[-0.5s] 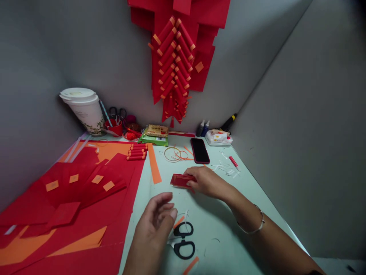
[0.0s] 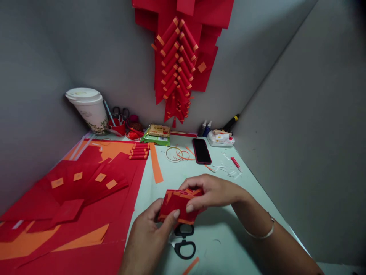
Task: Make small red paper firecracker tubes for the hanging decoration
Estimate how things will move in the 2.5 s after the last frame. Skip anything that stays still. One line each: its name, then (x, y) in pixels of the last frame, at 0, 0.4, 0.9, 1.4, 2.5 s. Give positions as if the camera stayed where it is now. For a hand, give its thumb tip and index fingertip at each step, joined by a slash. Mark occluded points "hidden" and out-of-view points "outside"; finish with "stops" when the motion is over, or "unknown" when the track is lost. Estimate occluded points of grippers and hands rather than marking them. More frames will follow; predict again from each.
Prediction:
stack of small red papers with orange edges: (180, 206) (186, 210) (186, 210) (187, 211) (181, 206)
thin orange paper offcuts: (188, 155) (184, 155) (181, 139) (178, 155) (178, 155)
left hand: (178, 207)/(177, 201) (186, 209)/(184, 202) (185, 210)/(184, 206) (187, 209)/(183, 202) (182, 204)/(178, 197)
right hand: (185, 206)/(178, 196) (187, 160)/(185, 160) (186, 145)/(184, 143) (202, 161)/(211, 150) (207, 157)/(211, 151)

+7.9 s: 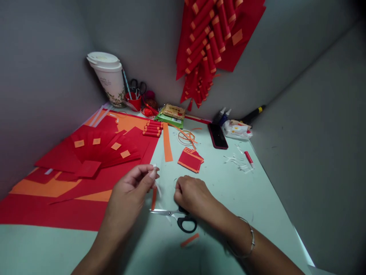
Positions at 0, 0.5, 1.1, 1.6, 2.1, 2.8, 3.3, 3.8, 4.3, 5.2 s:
white tape backing strip: (158, 186) (159, 190) (165, 195) (173, 202) (216, 167) hidden hidden hidden hidden hidden
white tape backing strip: (170, 219) (171, 208) (173, 194) (181, 200) (222, 167) hidden hidden hidden hidden hidden
white tape backing strip: hidden hidden hidden hidden hidden hidden (205, 222) (207, 227) (220, 220) (216, 227)
short orange paper strip: (189, 240) (189, 240) (189, 240) (189, 240) (189, 240) (191, 239) (201, 227) (209, 217) (215, 220) (227, 224)
left hand: (157, 169)/(155, 170) (159, 171)/(158, 171) (170, 175)/(165, 170) (182, 187)/(173, 173) (172, 174)/(166, 169) (169, 177)/(166, 168) (173, 180)/(169, 172) (175, 182)/(172, 175) stops
right hand: (181, 191)/(178, 191) (161, 205)/(160, 202) (176, 180)/(178, 180) (175, 185)/(173, 184) (221, 156)/(218, 158) (210, 244)/(205, 244) (220, 225)/(218, 230) (221, 233)/(216, 231) (222, 269)/(222, 247) (230, 256)/(229, 260)

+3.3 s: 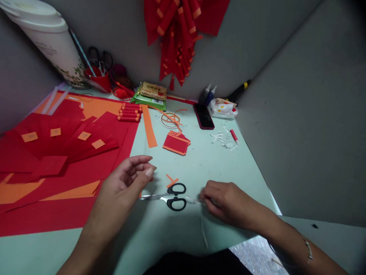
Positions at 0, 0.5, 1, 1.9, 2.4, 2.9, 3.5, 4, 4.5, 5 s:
white tape backing strip: (192, 201) (195, 204) (206, 197) (203, 203) (198, 202) hidden hidden hidden hidden hidden
white tape backing strip: (204, 235) (204, 235) (204, 235) (204, 235) (204, 235) (197, 230) hidden hidden hidden hidden
short orange paper strip: (190, 205) (197, 196) (203, 197) (213, 199) (213, 199) (213, 199) (211, 201) (209, 199) (208, 198) hidden
left hand: (153, 167)/(150, 159) (155, 169)/(153, 162) (154, 170)/(152, 162) (154, 172)/(152, 164) (156, 171)/(154, 164) (155, 170)/(154, 164) (150, 169)/(149, 163) (139, 168)/(137, 161) (109, 165)/(103, 159) (136, 170)/(137, 169)
right hand: (206, 202)/(204, 206) (208, 208)/(204, 206) (209, 236)/(209, 218) (216, 225)/(215, 228) (207, 206)/(205, 210) (206, 236)/(206, 240) (217, 192)/(214, 181) (204, 184)/(201, 185) (215, 197)/(213, 197) (185, 175)/(180, 172)

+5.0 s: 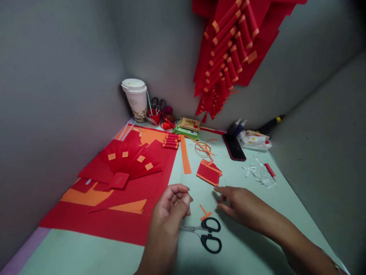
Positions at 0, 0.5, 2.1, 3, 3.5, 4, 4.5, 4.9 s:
red paper fan decoration with orange squares: (125, 164) (123, 165) hidden hidden hidden (121, 193) (139, 184) (119, 163)
red paper piece with curved cutout: hidden hidden (149, 164) (147, 169) (145, 172) (161, 143) (169, 151) (160, 151)
right hand: (222, 206)/(216, 201) (147, 162)/(152, 162) (158, 174)/(153, 172) (152, 188)/(155, 171) (151, 196)/(155, 177) (177, 156)/(175, 152) (185, 177)/(177, 173) (173, 182)/(170, 183)

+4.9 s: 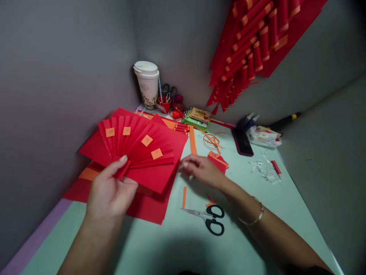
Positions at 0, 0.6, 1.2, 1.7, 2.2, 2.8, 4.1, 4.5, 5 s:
red paper fan decoration with orange squares: (132, 147) (132, 143) (136, 141) (139, 138) (153, 144) (161, 149) (159, 152) (161, 132) (164, 96)
red paper piece with curved cutout: (172, 139) (170, 137) (173, 137) (172, 132) (178, 128) (218, 118) (165, 141) (171, 123) (166, 93)
stack of large red and orange paper sheets: (140, 200) (138, 188) (141, 190) (138, 186) (127, 174) stops
left hand: (132, 160)/(125, 144) (133, 152)/(126, 144) (135, 151)/(133, 136) (136, 146)/(137, 135) (147, 153)/(147, 143) (154, 158)/(154, 151) (157, 155)/(159, 148) (151, 153)/(151, 147) (170, 165)/(167, 161)
right hand: (183, 169)/(179, 170) (165, 214)/(156, 209) (172, 195)/(166, 196) (172, 205)/(165, 206) (203, 144)/(189, 150) (227, 130)/(224, 127) (189, 154)/(184, 151) (187, 135)/(184, 131) (183, 102)/(183, 101)

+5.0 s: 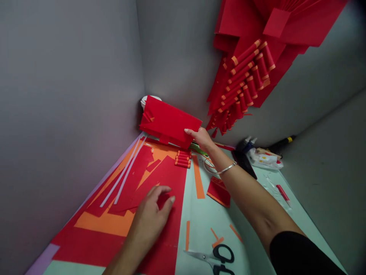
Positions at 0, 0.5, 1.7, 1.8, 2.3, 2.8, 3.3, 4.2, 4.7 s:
red paper fan decoration with orange squares: (169, 126) (168, 130) (172, 134) stops
red paper piece with curved cutout: (170, 122) (168, 132) (170, 142) stops
left hand: (174, 197)/(172, 192) (178, 204)/(178, 198) (166, 199)/(157, 186) (167, 199)/(157, 188) (175, 198)/(162, 185) (168, 193)/(164, 190) (169, 191)/(164, 188) (183, 211)/(173, 182) (162, 198)/(166, 183)
right hand: (186, 130)/(186, 128) (182, 133)/(184, 130) (189, 185)/(188, 182) (188, 185)/(187, 182) (180, 187)/(181, 184) (178, 184)/(178, 184) (176, 179)/(173, 188) (174, 178)/(178, 187) (190, 186)/(189, 190)

